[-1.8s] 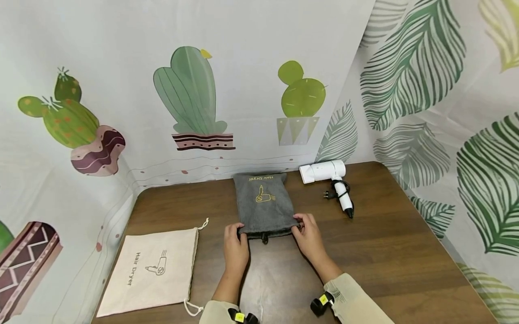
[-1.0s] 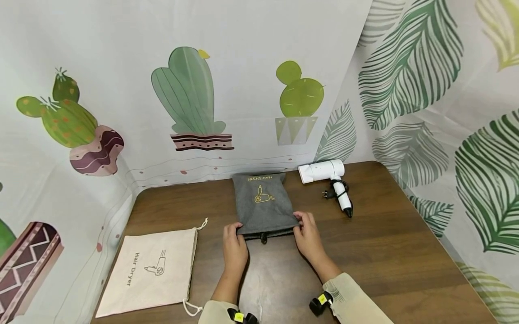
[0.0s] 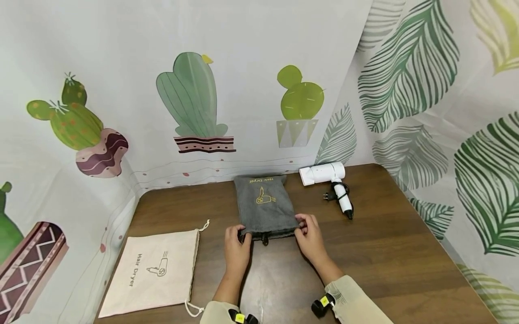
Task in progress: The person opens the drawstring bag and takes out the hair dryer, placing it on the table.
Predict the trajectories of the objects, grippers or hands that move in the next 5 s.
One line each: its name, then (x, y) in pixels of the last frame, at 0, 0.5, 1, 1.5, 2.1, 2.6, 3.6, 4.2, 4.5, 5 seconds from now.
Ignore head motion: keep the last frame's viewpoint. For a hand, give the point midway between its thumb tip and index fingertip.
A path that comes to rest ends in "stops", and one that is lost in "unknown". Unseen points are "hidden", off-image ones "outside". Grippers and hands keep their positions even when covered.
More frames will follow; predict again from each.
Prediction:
left hand: (248, 231) (250, 230) (250, 230) (249, 229) (250, 231) (257, 235) (253, 232) (238, 222) (233, 217) (229, 209)
right hand: (299, 224) (301, 220) (292, 225) (277, 236) (277, 234) (277, 231) (286, 225) (287, 225) (290, 230) (290, 234)

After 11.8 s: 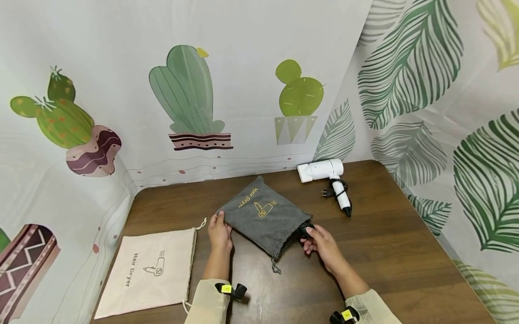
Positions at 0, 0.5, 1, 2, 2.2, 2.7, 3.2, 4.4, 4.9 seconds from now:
right hand: (308, 232) (310, 232) (306, 234) (305, 236) (306, 235) (309, 236) (311, 236) (321, 239) (323, 239)

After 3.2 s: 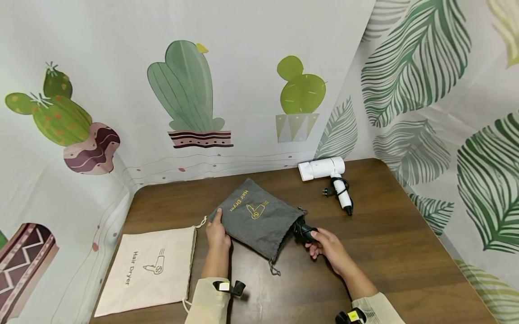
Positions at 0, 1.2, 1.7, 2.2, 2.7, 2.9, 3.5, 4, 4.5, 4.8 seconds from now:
gray drawstring bag: (258, 218) (257, 219) (256, 219) (257, 219) (256, 218) (255, 216) (250, 210) (245, 207) stops
dark green hair dryer: (302, 231) (305, 229) (305, 229) (304, 229) (303, 228) (300, 226) (293, 222) (288, 218) (284, 216) (282, 215)
right hand: (311, 236) (322, 238) (324, 239) (324, 239) (322, 238) (319, 237) (312, 233) (305, 229) (301, 228) (299, 228)

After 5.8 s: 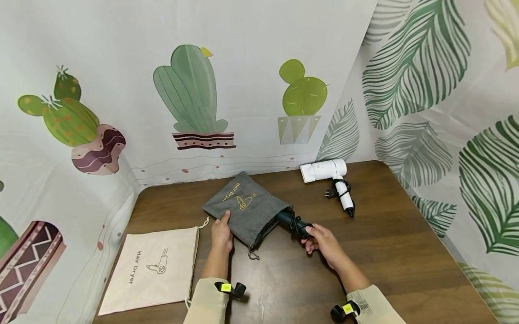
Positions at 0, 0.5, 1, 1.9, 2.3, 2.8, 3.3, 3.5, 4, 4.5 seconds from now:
dark green hair dryer: (285, 219) (285, 220) (284, 222) (283, 225) (283, 226) (281, 228) (280, 230) (280, 231) (278, 233) (278, 235)
right hand: (307, 232) (308, 232) (310, 235) (313, 237) (315, 238) (316, 240) (318, 241) stops

